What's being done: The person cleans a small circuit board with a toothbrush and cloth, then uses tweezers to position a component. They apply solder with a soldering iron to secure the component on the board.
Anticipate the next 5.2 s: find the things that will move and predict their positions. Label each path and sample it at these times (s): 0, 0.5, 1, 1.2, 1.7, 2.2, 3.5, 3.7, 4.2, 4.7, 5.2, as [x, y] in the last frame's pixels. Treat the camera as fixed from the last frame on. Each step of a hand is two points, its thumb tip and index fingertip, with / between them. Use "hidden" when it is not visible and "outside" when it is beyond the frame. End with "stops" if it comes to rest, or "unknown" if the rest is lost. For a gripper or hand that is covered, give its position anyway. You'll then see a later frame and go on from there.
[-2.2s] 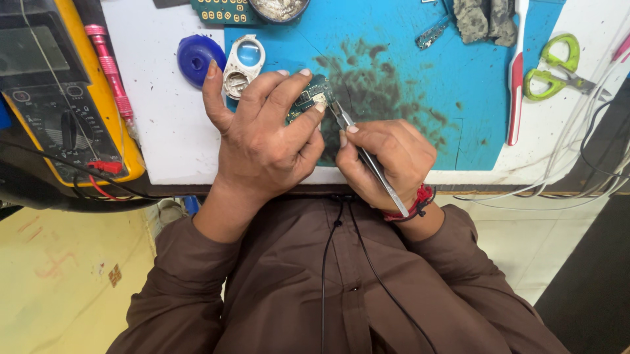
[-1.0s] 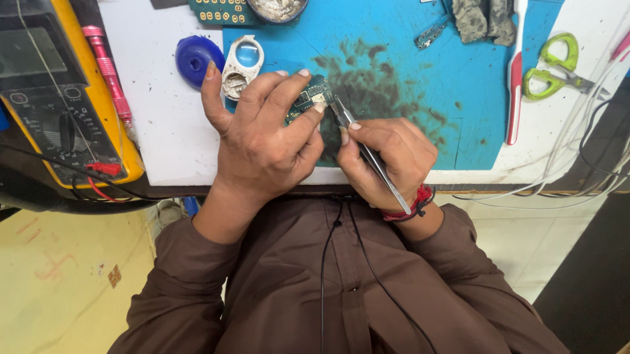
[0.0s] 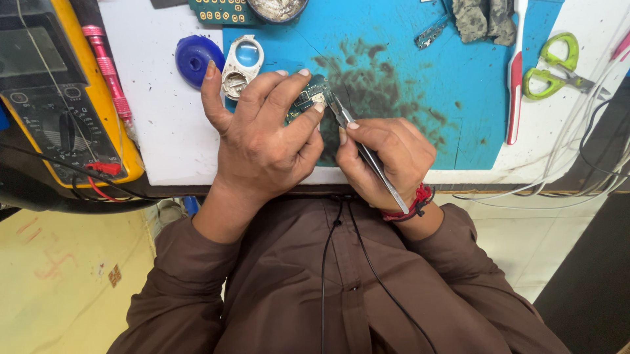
metal tweezers: [369, 157] [368, 156] [367, 153] [364, 154] [384, 159] [418, 179] [110, 309] [182, 216] [235, 128] [240, 130] [229, 118]
soldering iron with dark handle: hidden hidden hidden hidden hidden hidden [317, 117] [454, 120] [425, 178] [468, 177] [417, 175]
left hand: [314, 122]/[315, 114] [315, 122]/[314, 114] [314, 122]/[315, 114] [315, 121]/[315, 114] [323, 132]/[318, 127] [328, 190]/[299, 183] [170, 290]/[165, 252] [242, 198]/[228, 179] [288, 123]/[275, 111] [292, 126]/[280, 115] [290, 116]/[278, 107]
right hand: [345, 135]/[354, 129] [345, 134]/[352, 127] [344, 133]/[352, 126] [343, 133]/[352, 128] [352, 138]/[370, 135] [372, 175]/[392, 168] [218, 59]/[259, 71] [467, 154]/[464, 130] [414, 176]/[413, 163] [466, 155]/[465, 156] [398, 159]/[407, 139]

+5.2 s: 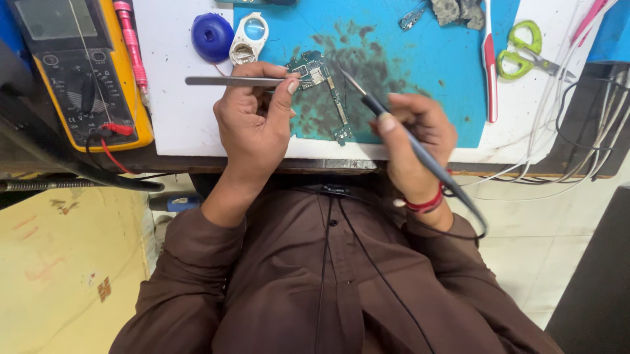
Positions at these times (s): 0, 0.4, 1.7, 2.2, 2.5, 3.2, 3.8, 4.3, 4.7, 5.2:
metal tweezers: [242, 82] [261, 89] stops
soldering iron with dark handle: [406, 136] [390, 139] stops
left hand: [295, 81]/[284, 73] [302, 84]/[294, 79] stops
right hand: [388, 122]/[395, 105] [355, 113]/[367, 111] [355, 114]/[364, 110] [351, 116]/[359, 113] [352, 117]/[360, 112] [352, 117]/[362, 114] [351, 114]/[361, 111] stops

